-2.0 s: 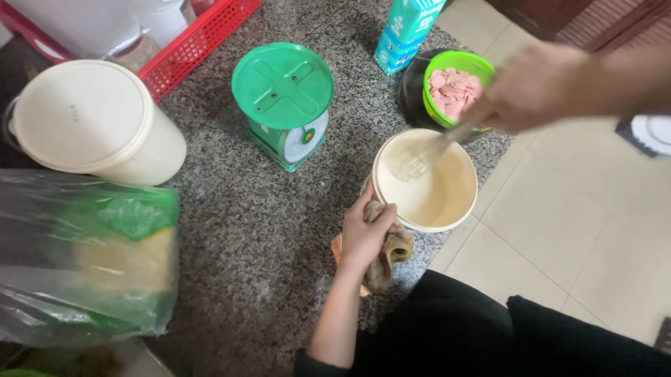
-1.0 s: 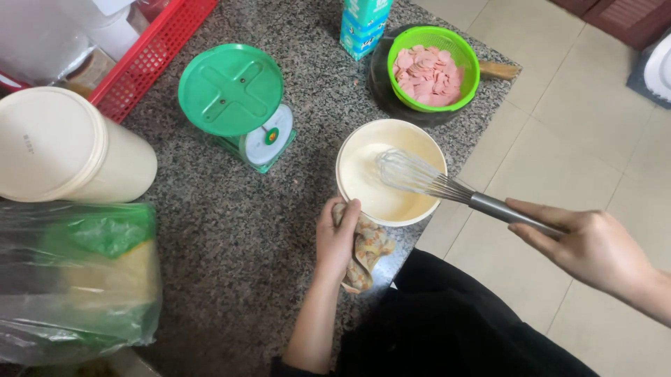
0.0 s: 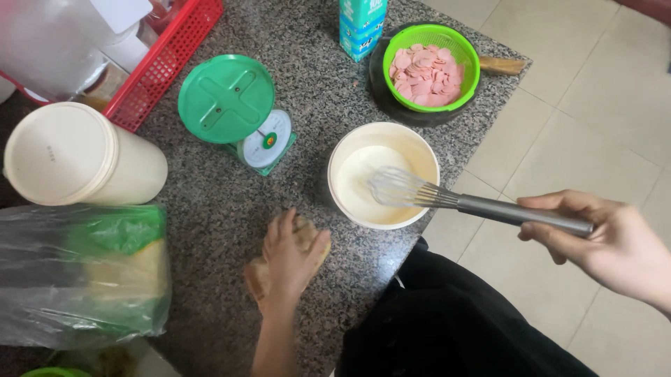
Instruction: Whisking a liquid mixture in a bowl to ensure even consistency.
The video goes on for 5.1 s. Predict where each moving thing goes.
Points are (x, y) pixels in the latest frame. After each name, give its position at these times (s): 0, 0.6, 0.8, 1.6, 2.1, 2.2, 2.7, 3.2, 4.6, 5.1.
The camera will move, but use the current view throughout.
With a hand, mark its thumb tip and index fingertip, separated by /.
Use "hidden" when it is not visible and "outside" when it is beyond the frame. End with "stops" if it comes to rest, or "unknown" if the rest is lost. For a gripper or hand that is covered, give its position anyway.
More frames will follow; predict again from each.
metal whisk: (461, 203) (455, 177) (450, 178) (447, 179) (466, 161) (465, 158) (464, 163) (455, 167) (456, 173) (458, 177)
left hand: (327, 229)/(295, 207) (403, 187)/(396, 177) (404, 186)/(400, 179) (385, 187)/(380, 186) (380, 183)/(383, 187) (380, 185)/(384, 190) (396, 189)/(396, 178) (412, 183)/(415, 176) (413, 177)/(416, 177) (419, 185)/(421, 186)
right hand: (529, 228)/(520, 209) (529, 200)/(523, 185) (526, 200)/(519, 185) (529, 192)/(528, 180) (572, 119)/(558, 125) (587, 102)/(573, 117) (576, 114)/(584, 143) (564, 135)/(569, 159) (551, 164)/(567, 177) (552, 175)/(566, 187)

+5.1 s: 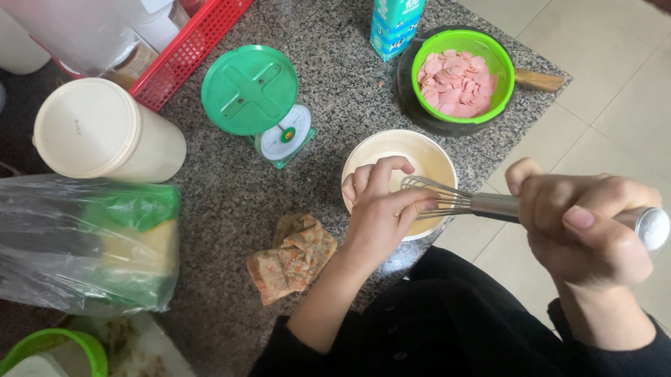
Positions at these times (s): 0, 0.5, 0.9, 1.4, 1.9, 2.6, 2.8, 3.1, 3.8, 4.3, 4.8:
metal whisk: (475, 204) (477, 205) (491, 201) (478, 218) (468, 217) (473, 217) (464, 206) (488, 196) (479, 204) (494, 199) (473, 208)
left hand: (434, 201)/(436, 203) (387, 198)/(390, 198) (395, 206)/(395, 197) (434, 208)/(437, 200) (428, 209)/(430, 202) (386, 206)/(392, 205) (385, 202)/(391, 203) (397, 206)/(396, 200) (421, 202)/(416, 207) (386, 201)/(385, 201) (431, 207)/(428, 206)
right hand: (578, 218)/(592, 233) (603, 212)/(615, 227) (633, 212)/(636, 229) (590, 270)/(602, 278) (564, 275)/(579, 273) (606, 253)/(625, 254) (593, 205)/(585, 203) (636, 155)/(620, 181) (617, 194)/(607, 202) (657, 193)/(624, 198) (604, 215)/(597, 215)

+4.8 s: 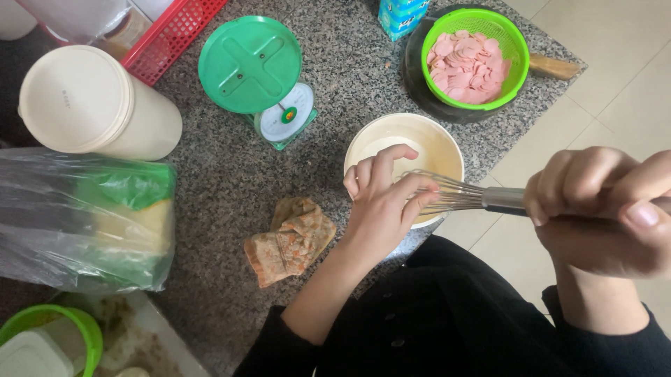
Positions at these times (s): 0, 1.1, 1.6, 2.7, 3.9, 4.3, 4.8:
metal whisk: (486, 199) (505, 197) (494, 210) (505, 175) (491, 186) (498, 188) (488, 193)
left hand: (438, 196)/(435, 194) (401, 193)/(404, 186) (446, 198)/(450, 200) (395, 182)/(402, 189) (421, 186)/(421, 186) (391, 186)/(396, 180) (431, 191)/(432, 181)
right hand: (631, 211)/(621, 211) (632, 209)/(636, 225) (645, 247)/(634, 248) (669, 147)/(661, 190) (663, 191)/(644, 216) (669, 198)/(652, 227) (607, 235)/(650, 231)

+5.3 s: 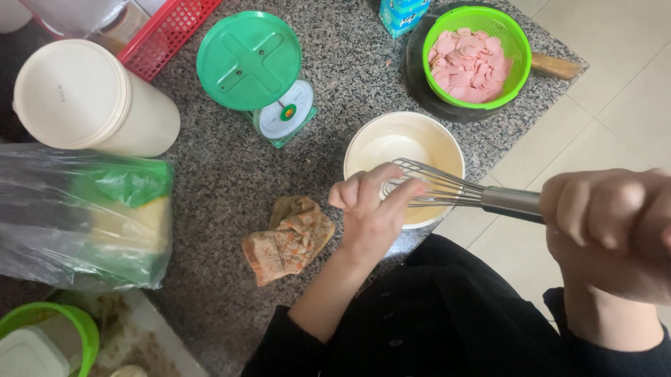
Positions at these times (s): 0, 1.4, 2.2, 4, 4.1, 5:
metal whisk: (485, 199) (487, 205) (512, 152) hidden hidden hidden
cream mixing bowl: (404, 170) (404, 170) (410, 169) (419, 168) stops
left hand: (426, 195)/(422, 190) (400, 183)/(402, 185) (371, 173)/(372, 167) (378, 198)/(369, 171) (392, 209)/(385, 176) (313, 233)/(301, 217)
right hand: (640, 243)/(653, 245) (638, 234)/(651, 242) outside/(657, 157) unknown

